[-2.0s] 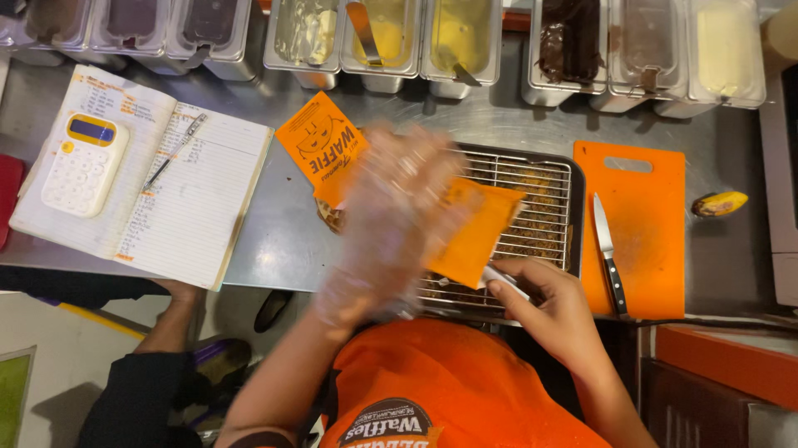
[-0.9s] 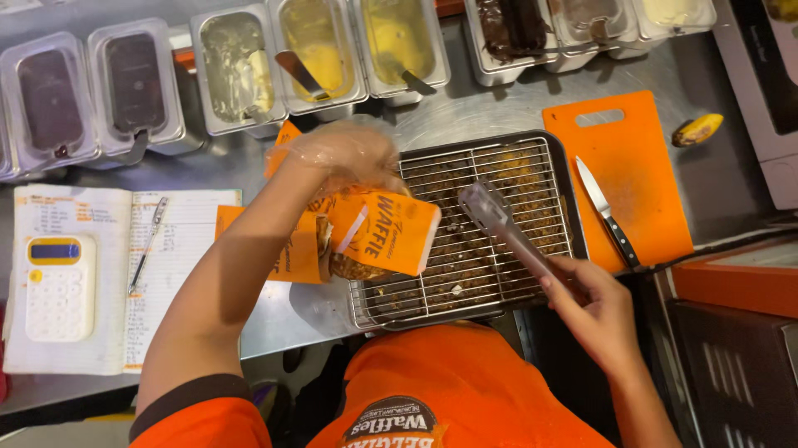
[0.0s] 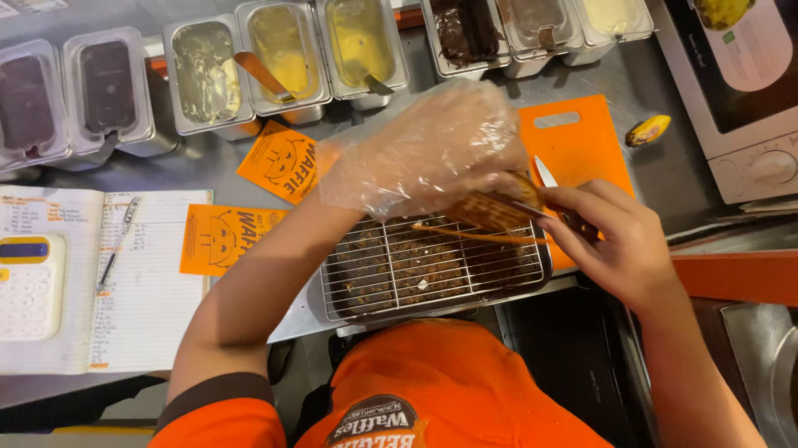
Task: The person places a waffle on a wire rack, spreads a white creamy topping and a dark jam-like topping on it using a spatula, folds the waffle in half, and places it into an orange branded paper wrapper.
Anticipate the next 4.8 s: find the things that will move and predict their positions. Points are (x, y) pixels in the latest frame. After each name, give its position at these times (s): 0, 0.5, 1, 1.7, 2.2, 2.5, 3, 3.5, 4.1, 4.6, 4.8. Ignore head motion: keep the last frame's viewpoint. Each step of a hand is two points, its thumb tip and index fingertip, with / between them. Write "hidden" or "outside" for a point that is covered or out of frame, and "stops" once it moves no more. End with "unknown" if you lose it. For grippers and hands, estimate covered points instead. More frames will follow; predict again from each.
round waffle: (496, 205) (552, 187) (612, 137) (436, 224) (420, 212) (414, 221) (394, 220) (391, 215) (392, 211) (391, 212) (394, 219)
metal tongs: (549, 214) (577, 196) (623, 166) (487, 225) (560, 233) (505, 239) (485, 296) (490, 281) (537, 201) (518, 220) (485, 235)
empty orange paper wrapper: (474, 233) (477, 270) (367, 211) (285, 181) stops
left hand: (516, 189)/(509, 164) (478, 316)/(481, 244) (336, 222)/(329, 225) (424, 185)/(420, 178) (447, 204)/(424, 153) (439, 196)/(406, 158) (399, 180)/(377, 174) (430, 204)/(425, 164) (429, 201)/(425, 164) (372, 183)/(361, 166) (390, 198)/(369, 166)
right hand: (552, 227)/(556, 197) (624, 229)/(640, 222) (636, 209)/(649, 204) (524, 267)/(515, 258) (569, 254)/(572, 240) (540, 270)/(541, 250) (529, 316)/(521, 289) (530, 296)/(524, 277) (559, 233)/(557, 218) (548, 254)/(551, 240) (514, 270)/(516, 256)

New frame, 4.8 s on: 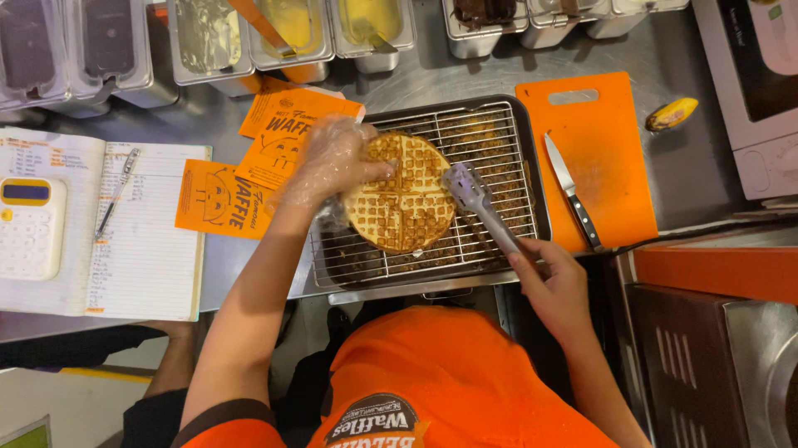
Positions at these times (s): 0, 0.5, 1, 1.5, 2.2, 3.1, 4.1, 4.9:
round waffle: (399, 192) (401, 188) (440, 215) (426, 215) (420, 205) (393, 187) stops
metal tongs: (490, 218) (486, 245) (506, 295) (494, 206) (594, 157) hidden (592, 164) (592, 164)
metal cream spatula: hidden hidden hidden hidden (226, 66) hidden (190, 42) (463, 148)
left hand: (396, 169)/(378, 134) (442, 192)/(458, 191) (439, 199)/(421, 153) (423, 187)/(437, 150) (469, 225)/(439, 165) (128, 84)/(132, 79) (145, 80)/(157, 79) (315, 135)/(314, 121)
right hand: (516, 256)/(520, 242) (524, 268)/(523, 246) (553, 311)/(542, 290) (528, 224)/(527, 207) (600, 200)/(622, 186) (193, 58)/(199, 55) (188, 13)/(192, 17) (490, 163)/(492, 157)

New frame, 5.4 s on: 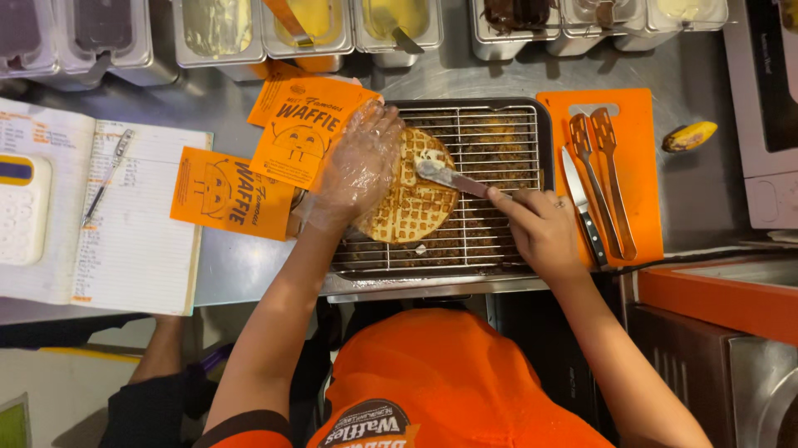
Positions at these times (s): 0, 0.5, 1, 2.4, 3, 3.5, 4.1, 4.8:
metal cream spatula: (461, 183) (452, 184) (449, 175) (489, 221) (447, 140) (447, 171) (447, 232) (479, 233)
right hand: (511, 202)/(491, 183) (498, 199)/(481, 181) (500, 195)/(472, 177) (539, 256)/(513, 231) (498, 163)/(465, 145) (496, 204)/(470, 184) (499, 270)/(473, 245) (530, 261)/(506, 235)

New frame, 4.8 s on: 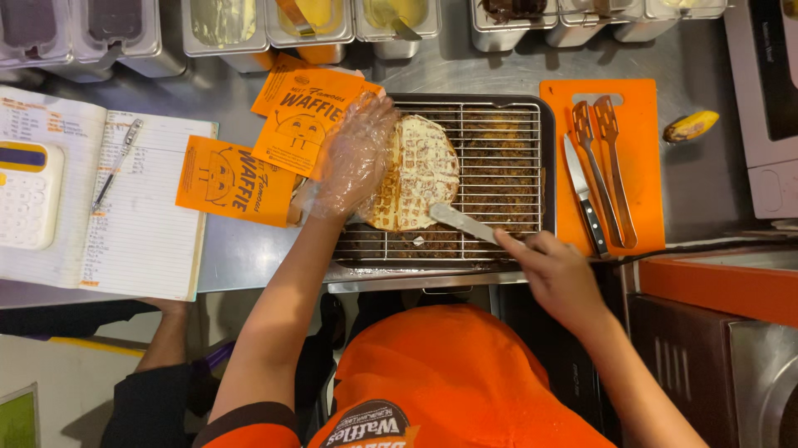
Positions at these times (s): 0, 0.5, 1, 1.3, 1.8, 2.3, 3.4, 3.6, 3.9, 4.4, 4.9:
round waffle: (404, 173) (404, 173) (404, 173) (404, 173) (404, 173) (419, 180) (554, 44) (401, 160) (545, 101) (599, 128) (427, 211)
metal tongs: (606, 172) (606, 172) (606, 172) (606, 172) (606, 172) (604, 156) (531, 66) (395, 160) (515, 106) (570, 134) (441, 221)
metal cream spatula: (476, 229) (485, 176) (464, 130) (278, 27) (223, 39) stops
clear plastic lid: (115, 20) (115, 20) (115, 20) (115, 20) (115, 20) (115, 20) (115, 20) (115, 20) (39, 4) outside (28, 14)
left hand: (381, 143)/(393, 112) (381, 143)/(392, 112) (365, 128)/(370, 99) (338, 191)/(333, 165) (359, 190)/(331, 177) (394, 174)/(369, 155) (78, 91)/(83, 81) (52, 52)/(53, 43) outside outside (329, 141)/(352, 144)
right hand: (526, 255)/(501, 228) (538, 212)/(509, 184) (515, 180)/(495, 144) (304, 49)/(302, 29) (446, 51)/(446, 12) (607, 199)/(626, 185) (546, 143)/(559, 135) (464, 189)/(477, 172) (520, 184)/(533, 178) (538, 216)/(558, 221) (452, 266)/(457, 260)

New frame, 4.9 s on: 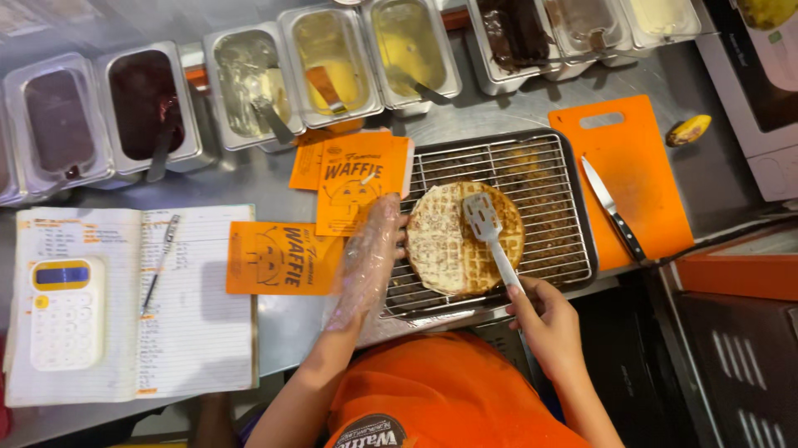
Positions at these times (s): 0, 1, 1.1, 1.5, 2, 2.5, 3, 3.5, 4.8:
round waffle: (465, 239) (457, 225) stops
metal tongs: (495, 249) (617, 141) stops
metal jam spatula: (162, 149) (162, 149) (162, 149) (169, 164) (178, 183) (205, 191) (185, 156) (142, 122) (511, 205)
steel container of dark jam: (147, 106) (147, 106) (147, 106) (146, 136) (160, 141) (156, 136) (148, 133) (134, 124) (119, 107)
left hand: (389, 201)/(396, 195) (119, 177)/(131, 181) (142, 177)/(149, 178) (150, 193)/(154, 189) (159, 210)/(158, 211) (153, 206)/(151, 209) (158, 201)/(158, 209) (124, 184)/(133, 178) (496, 279)/(506, 255)
right hand: (512, 288)/(512, 280) (261, 224)/(229, 181) (187, 222)/(147, 180) (190, 135)/(174, 120) (213, 188)/(181, 172) (223, 192)/(210, 194) (194, 164)/(182, 163) (181, 155)/(169, 143) (557, 231)/(540, 209)

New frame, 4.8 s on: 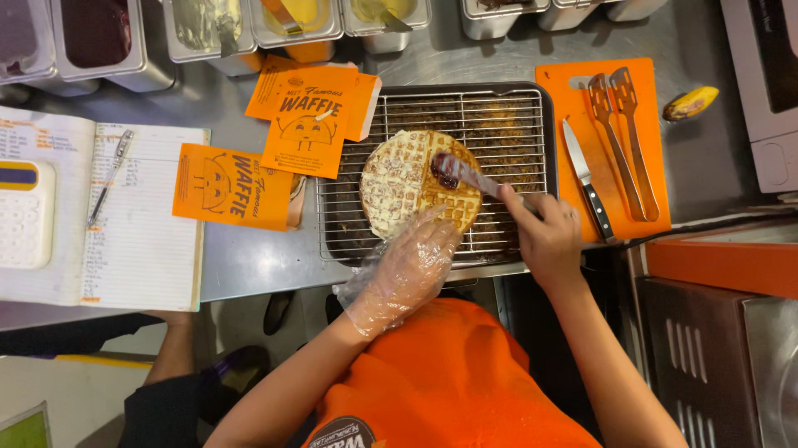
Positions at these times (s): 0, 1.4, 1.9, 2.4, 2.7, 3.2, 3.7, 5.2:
metal jam spatula: (480, 183) (506, 199) (507, 199) (502, 176) (520, 215) (201, 88) (119, 43) (479, 198)
left hand: (446, 255)/(458, 232) (444, 253)/(458, 234) (441, 251)/(457, 234) (439, 249)/(455, 233) (438, 257)/(447, 240) (156, 152)/(163, 150) (111, 82)/(131, 96) (168, 135)/(177, 134)
right hand: (522, 216)/(504, 189) (556, 238)/(532, 207) (548, 221)/(543, 222) (541, 199)/(538, 207) (565, 233)/(563, 238) (273, 112)/(258, 92) (139, 25)/(146, 20) (516, 229)/(510, 205)

